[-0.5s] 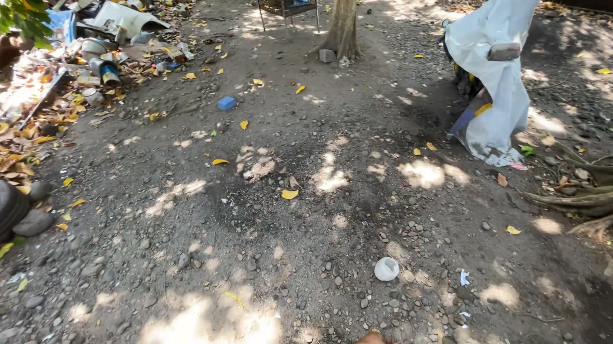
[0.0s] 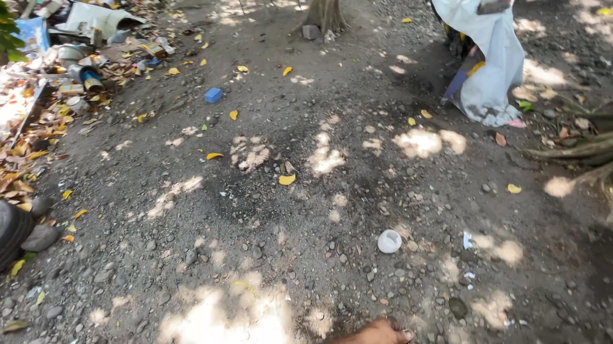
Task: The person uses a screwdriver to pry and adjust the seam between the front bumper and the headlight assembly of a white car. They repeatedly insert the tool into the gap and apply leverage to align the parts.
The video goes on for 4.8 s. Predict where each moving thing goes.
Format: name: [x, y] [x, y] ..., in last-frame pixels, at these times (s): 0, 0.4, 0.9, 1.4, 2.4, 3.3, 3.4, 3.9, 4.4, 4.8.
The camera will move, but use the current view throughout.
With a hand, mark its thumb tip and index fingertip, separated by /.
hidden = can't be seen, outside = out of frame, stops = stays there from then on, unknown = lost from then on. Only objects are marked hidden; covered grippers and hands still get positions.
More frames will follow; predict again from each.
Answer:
left hand: [409, 335]/[402, 339] outside outside outside outside outside outside outside outside outside

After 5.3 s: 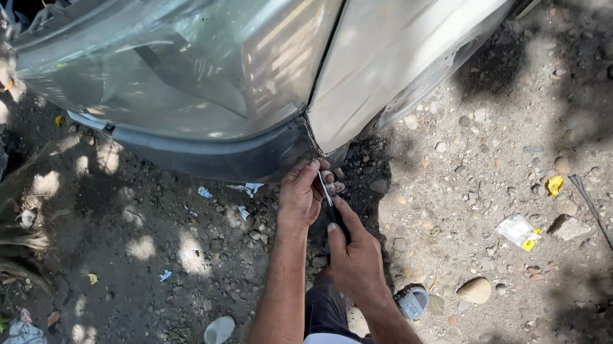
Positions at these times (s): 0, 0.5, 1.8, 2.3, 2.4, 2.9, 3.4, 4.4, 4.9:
screwdriver with black and orange handle: [330, 205] [330, 205] [326, 201] [328, 201] [324, 196] [327, 201] [322, 197] [324, 197] [318, 195]
right hand: [333, 228]/[337, 200] [346, 215]/[325, 194] [327, 222]/[328, 195] [340, 212]/[329, 195] [324, 221]/[332, 191] [342, 210]/[322, 195] [321, 216]/[324, 191] [329, 213]/[325, 192] [318, 215]/[324, 190]

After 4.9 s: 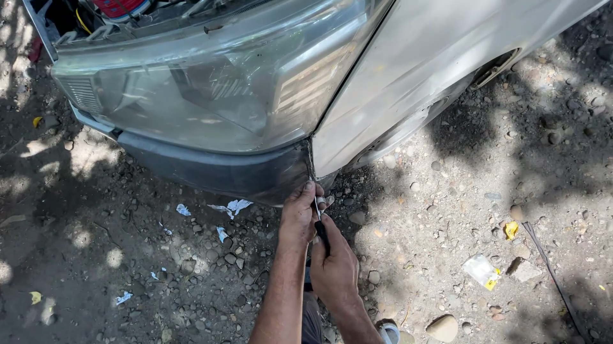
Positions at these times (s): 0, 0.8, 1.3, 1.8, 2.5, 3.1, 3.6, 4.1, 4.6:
screwdriver with black and orange handle: [319, 222] [319, 224] [325, 227] [322, 228] [323, 224] [329, 230] [322, 226] [327, 222] [321, 225]
right hand: [319, 240]/[326, 217] [318, 245]/[328, 219] [338, 238]/[325, 219] [322, 248]/[332, 222] [326, 248]/[341, 220] [339, 238]/[323, 225] [321, 247]/[329, 223] [339, 234]/[327, 219] [328, 241]/[324, 221]

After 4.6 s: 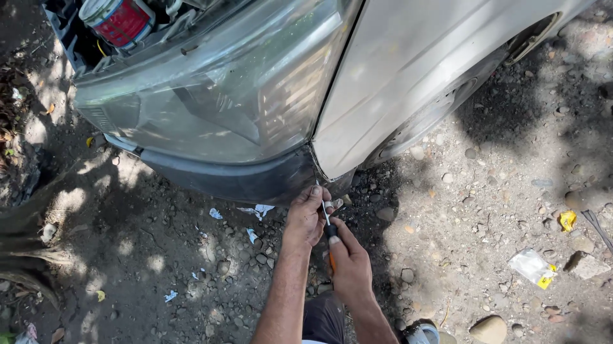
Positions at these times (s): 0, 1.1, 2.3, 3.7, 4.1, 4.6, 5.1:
right hand: [334, 241]/[330, 221] [323, 245]/[339, 219] [344, 238]/[328, 227] [340, 234]/[331, 226] [323, 244]/[336, 218] [351, 225]/[335, 221] [340, 238]/[333, 227]

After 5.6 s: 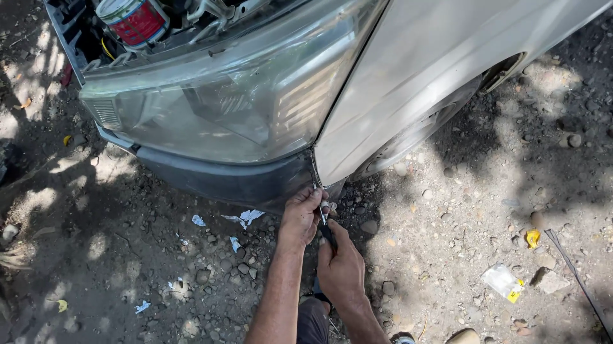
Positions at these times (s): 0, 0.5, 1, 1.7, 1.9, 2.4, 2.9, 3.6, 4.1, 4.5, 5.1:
right hand: [325, 242]/[331, 222] [332, 240]/[330, 226] [343, 242]/[332, 237] [333, 238]/[331, 224] [335, 234]/[326, 221] [340, 239]/[332, 225] [324, 242]/[336, 222] [324, 243]/[334, 224] [346, 229]/[334, 225] [334, 239]/[335, 228] [331, 241]/[336, 228]

